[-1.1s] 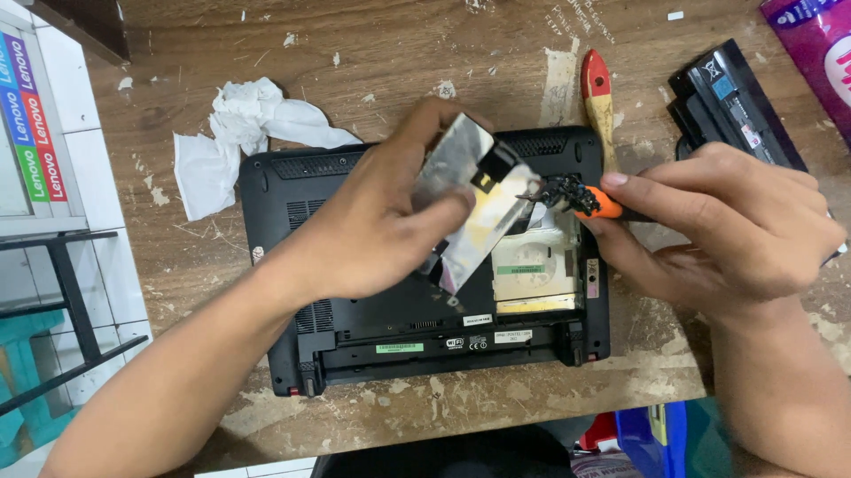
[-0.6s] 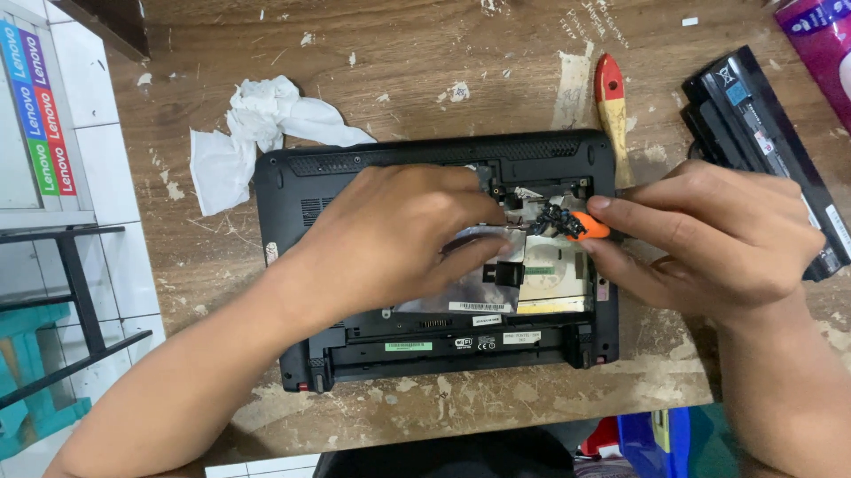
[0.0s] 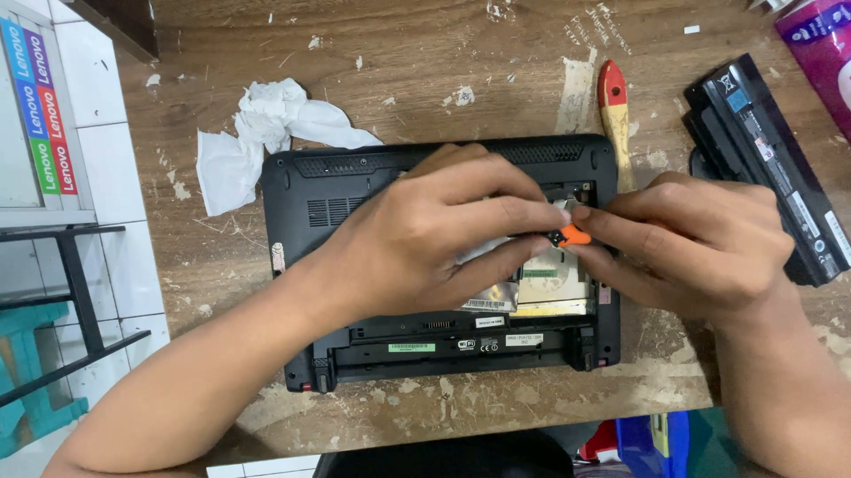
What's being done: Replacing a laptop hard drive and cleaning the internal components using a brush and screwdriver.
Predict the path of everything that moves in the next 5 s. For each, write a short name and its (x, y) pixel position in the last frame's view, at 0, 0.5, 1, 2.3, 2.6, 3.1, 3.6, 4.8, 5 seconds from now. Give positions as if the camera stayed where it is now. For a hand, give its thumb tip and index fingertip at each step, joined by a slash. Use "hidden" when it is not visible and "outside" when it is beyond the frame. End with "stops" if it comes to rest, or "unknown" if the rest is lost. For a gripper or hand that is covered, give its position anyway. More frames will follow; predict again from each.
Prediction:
orange and black screwdriver: (580, 236) (570, 236) (562, 235) (566, 216) (572, 214) (562, 223) (562, 221) (552, 225) (551, 225)
left hand: (538, 235)/(560, 212) (534, 237)/(541, 232) (517, 235)/(520, 227) (519, 206)/(530, 199) (522, 217)/(548, 179) (509, 229)/(510, 228) (518, 227)/(513, 223) (515, 218)/(512, 217) (517, 215)/(509, 216)
right hand: (566, 244)/(582, 219) (561, 241)/(578, 223) (560, 233)/(571, 226) (557, 218)/(578, 203) (569, 216)/(594, 204) (553, 224)/(576, 213) (552, 221)/(579, 212) (550, 227)/(567, 223) (560, 217)/(577, 234)

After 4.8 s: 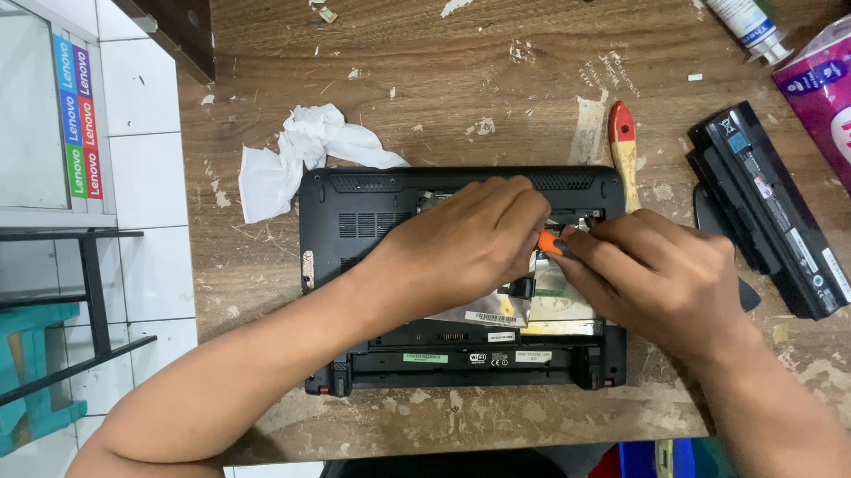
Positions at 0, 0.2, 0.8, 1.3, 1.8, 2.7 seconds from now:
orange and black screwdriver: (562, 247) (562, 246) (564, 240) (566, 241) (583, 249) (612, 235)
left hand: (528, 238)/(525, 238) (530, 235)/(523, 236) (522, 225)/(513, 233) (530, 227)/(528, 229) (548, 223)/(554, 228) (525, 187)/(542, 191)
right hand: (560, 249)/(576, 245) (570, 240)/(585, 256) (567, 238)/(584, 243) (564, 241)/(586, 245) (569, 245)/(602, 242) (590, 231)/(632, 219)

